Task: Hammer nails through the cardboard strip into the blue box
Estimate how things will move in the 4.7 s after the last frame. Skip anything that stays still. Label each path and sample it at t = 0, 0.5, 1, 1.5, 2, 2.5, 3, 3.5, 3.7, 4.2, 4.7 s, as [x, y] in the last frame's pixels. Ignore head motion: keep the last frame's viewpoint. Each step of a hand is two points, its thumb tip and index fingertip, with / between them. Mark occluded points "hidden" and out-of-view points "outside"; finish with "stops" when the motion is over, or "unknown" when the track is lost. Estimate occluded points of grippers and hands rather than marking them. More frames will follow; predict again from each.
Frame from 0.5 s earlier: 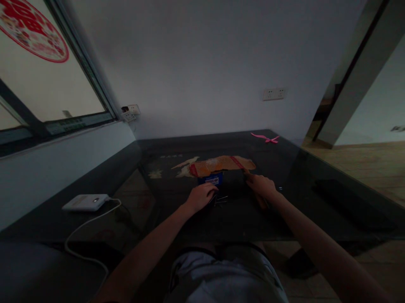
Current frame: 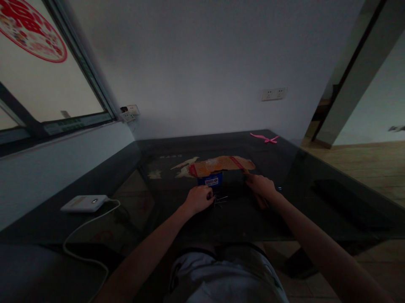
small metal nail: hidden [212, 195] [210, 195] [215, 189] [199, 153] [198, 160] stops
left hand: [213, 198]/[210, 198] [210, 197]/[208, 197] [207, 196]/[208, 195] [214, 192]/[218, 189] [199, 152]/[198, 148] [199, 160]/[198, 159] stops
right hand: [247, 181]/[247, 177] [246, 181]/[246, 177] [245, 183]/[245, 175] [250, 183]/[249, 177] [255, 181]/[252, 175] [252, 182]/[253, 176] [251, 182]/[253, 176] [251, 182]/[253, 176] [250, 183]/[253, 177] [251, 184]/[253, 175] [254, 185]/[255, 180]

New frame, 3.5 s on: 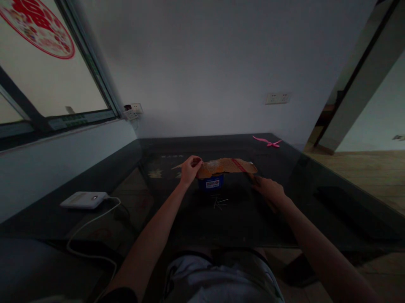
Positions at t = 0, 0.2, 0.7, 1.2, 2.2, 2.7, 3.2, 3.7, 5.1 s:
wooden-handled hammer: [258, 185] [258, 185] [258, 185] [258, 184] [260, 164] [216, 152] [207, 154] [203, 158] [198, 164]
right hand: [253, 186]/[255, 180] [252, 186]/[255, 181] [252, 188]/[255, 179] [255, 188]/[257, 184] [263, 169]/[266, 167] [244, 162]/[241, 156] [231, 166]/[224, 156] [228, 170]/[222, 158] [227, 176]/[218, 166]

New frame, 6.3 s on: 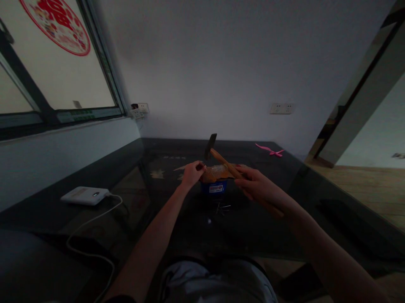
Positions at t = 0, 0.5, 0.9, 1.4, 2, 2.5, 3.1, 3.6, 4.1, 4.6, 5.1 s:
wooden-handled hammer: [233, 171] [233, 171] [233, 172] [232, 171] [232, 175] [232, 174] [234, 172] [234, 172] [234, 176] [238, 173] [244, 173]
left hand: [205, 168]/[204, 169] [205, 168]/[205, 169] [206, 168]/[205, 169] [206, 168]/[206, 169] [206, 169]/[206, 169] [206, 169]/[205, 170] [206, 168]/[205, 169] [206, 168]/[206, 169] [206, 169]/[206, 169] [206, 168]/[206, 168] [211, 169]/[211, 164]
right hand: [233, 182]/[226, 173] [233, 182]/[226, 173] [234, 182]/[226, 172] [233, 182]/[225, 172] [234, 185]/[225, 177] [234, 184]/[225, 175] [235, 182]/[227, 173] [235, 184]/[227, 176] [235, 186]/[226, 178] [237, 186]/[233, 175] [244, 187]/[240, 174]

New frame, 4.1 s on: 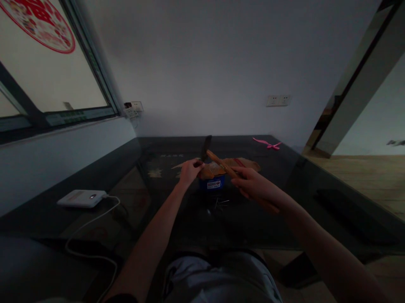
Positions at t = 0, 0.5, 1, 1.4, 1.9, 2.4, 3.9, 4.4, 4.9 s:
wooden-handled hammer: [230, 171] [234, 168] [240, 168] [240, 168] [239, 170] [240, 170] [235, 164] stops
small metal nail: hidden hidden hidden hidden hidden [218, 190] [206, 163] stops
left hand: [203, 165]/[203, 166] [203, 164]/[203, 164] [207, 166]/[207, 160] [218, 203]/[215, 203] [215, 199]/[212, 200] [217, 197]/[221, 194] [206, 163]/[205, 162] stops
right hand: [231, 182]/[223, 173] [234, 181]/[230, 170] [240, 181]/[236, 169] [240, 181]/[236, 171] [239, 182]/[235, 172] [239, 182]/[235, 172] [236, 177]/[231, 164] [234, 175]/[225, 165] [235, 175]/[227, 164]

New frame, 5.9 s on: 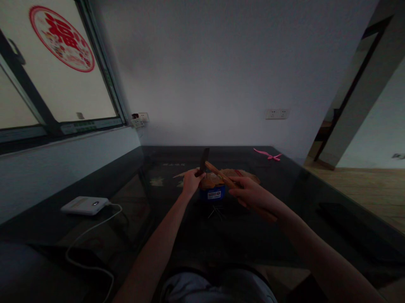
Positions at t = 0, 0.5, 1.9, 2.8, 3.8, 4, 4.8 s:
wooden-handled hammer: [227, 181] [229, 179] [235, 177] [239, 179] [250, 180] stops
small metal nail: hidden hidden hidden hidden [212, 212] [208, 213] [209, 204]
left hand: [205, 174]/[204, 174] [205, 174]/[204, 174] [207, 173]/[206, 171] [207, 174]/[207, 173] [209, 215]/[207, 215] [201, 214]/[202, 215] [207, 202]/[206, 203]
right hand: [229, 192]/[221, 183] [229, 191]/[221, 183] [236, 189]/[229, 180] [240, 192]/[233, 179] [248, 188]/[244, 180] stops

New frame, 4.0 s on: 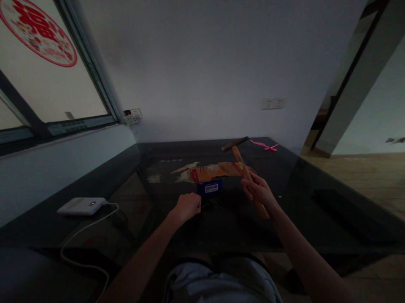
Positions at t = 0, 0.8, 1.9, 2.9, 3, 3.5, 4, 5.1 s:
wooden-handled hammer: [244, 171] [244, 172] [243, 173] [241, 174] [240, 173] [232, 168] [232, 167] [230, 173]
small metal nail: [204, 206] [205, 198] [205, 161] [206, 165] [205, 165] [205, 166] stops
left hand: [198, 208]/[199, 209] [202, 196]/[202, 197] [206, 162]/[203, 157] [206, 166]/[206, 164] stops
right hand: [242, 180]/[239, 173] [242, 181]/[238, 173] [241, 182]/[237, 173] [239, 183]/[235, 175] [239, 183]/[235, 175] [234, 180]/[229, 167] [232, 179]/[224, 167] [231, 185]/[223, 174]

